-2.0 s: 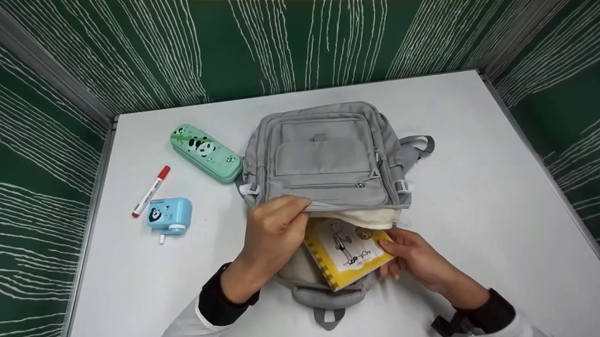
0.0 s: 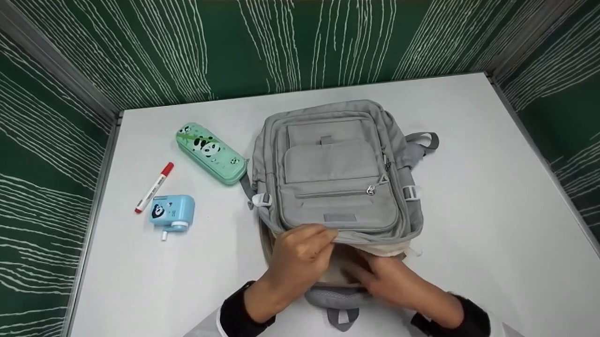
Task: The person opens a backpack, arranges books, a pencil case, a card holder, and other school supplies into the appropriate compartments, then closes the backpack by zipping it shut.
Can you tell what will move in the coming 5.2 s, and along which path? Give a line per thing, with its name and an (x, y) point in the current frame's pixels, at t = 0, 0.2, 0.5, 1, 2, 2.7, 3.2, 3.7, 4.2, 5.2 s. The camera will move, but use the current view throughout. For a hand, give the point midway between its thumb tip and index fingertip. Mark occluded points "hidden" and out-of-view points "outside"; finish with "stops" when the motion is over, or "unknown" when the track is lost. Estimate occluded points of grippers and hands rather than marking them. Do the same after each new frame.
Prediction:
gray backpack: (336, 192) (337, 192) (336, 194) (336, 193) (336, 192) (335, 194) (334, 194) (339, 198) (346, 195) (363, 192)
left hand: (342, 235) (348, 241) (352, 250) (313, 227) (336, 255) (349, 286) (348, 289) (338, 287) (314, 273) (288, 230)
right hand: (355, 252) (355, 286) (362, 254) (363, 259) (356, 270) (403, 196) (410, 153) (418, 164) (430, 179) (442, 220)

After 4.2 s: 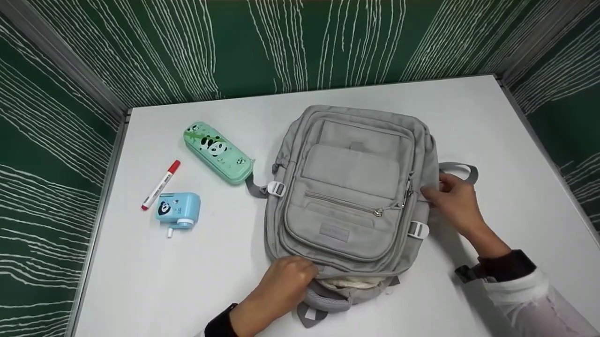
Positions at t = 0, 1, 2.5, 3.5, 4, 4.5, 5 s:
gray backpack: (352, 197) (369, 193) (383, 202) stops
left hand: (318, 274) (293, 230) (290, 196) (294, 193) (349, 245) (387, 292) (401, 282)
right hand: (437, 182) (448, 224) (432, 267) (427, 276) (425, 281) (413, 270) (414, 267)

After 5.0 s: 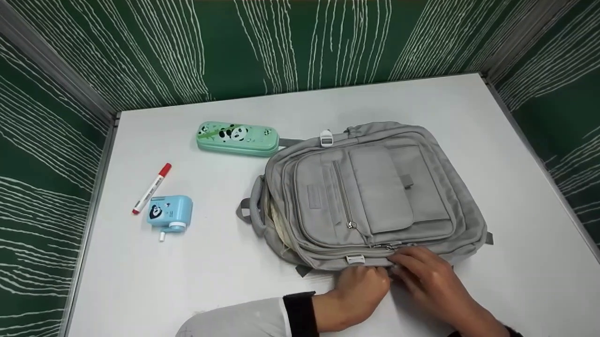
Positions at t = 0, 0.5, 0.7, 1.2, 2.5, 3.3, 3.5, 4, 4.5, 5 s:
left hand: (393, 278) (396, 278) (395, 276) (366, 284) (295, 261) (270, 242) (262, 233) (265, 261) (292, 299) (336, 318)
right hand: (404, 262) (403, 263) (403, 263) (404, 265) (414, 274) (419, 273) (422, 272) (436, 259) (446, 231) (448, 206)

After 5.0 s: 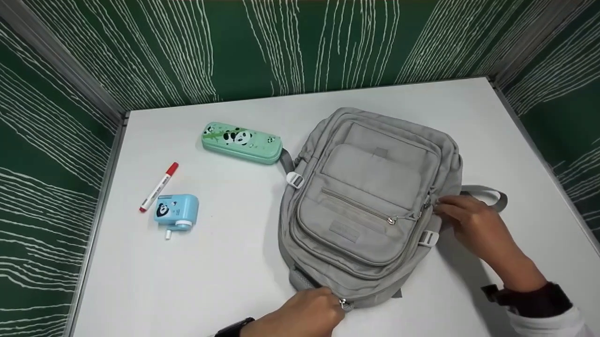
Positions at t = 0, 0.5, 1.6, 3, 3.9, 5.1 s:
left hand: (340, 320) (374, 319) (408, 310) (360, 295) (309, 273) (284, 217)
right hand: (454, 210) (450, 192) (442, 175) (404, 289) (407, 289) (410, 291)

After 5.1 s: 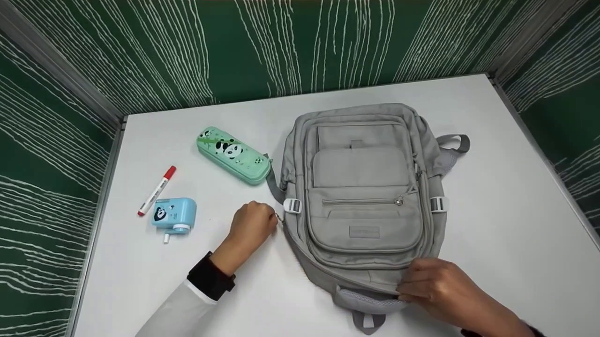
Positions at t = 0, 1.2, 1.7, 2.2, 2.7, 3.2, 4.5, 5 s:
left hand: (282, 220) (284, 192) (358, 259) (369, 298) (360, 297) (333, 285) (279, 217) (297, 201)
right hand: (408, 293) (408, 293) (396, 291) (395, 280) (448, 162) (451, 175) (437, 264) (421, 275)

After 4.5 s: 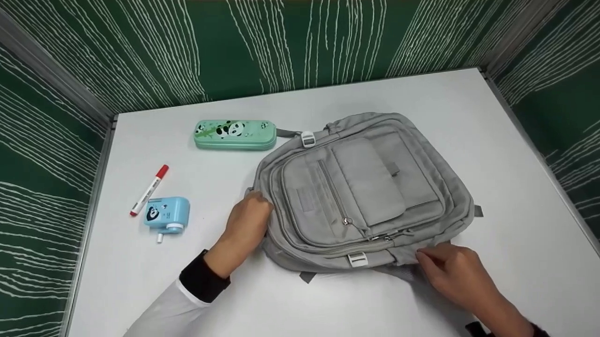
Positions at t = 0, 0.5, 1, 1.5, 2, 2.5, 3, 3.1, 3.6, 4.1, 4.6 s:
left hand: (274, 214) (291, 198) (402, 246) (412, 250) (401, 250) (368, 251) (323, 247) (318, 245) (295, 236) (276, 219) (265, 194)
right hand: (430, 257) (415, 268) (416, 271) (428, 277) (417, 272) (413, 267) stops

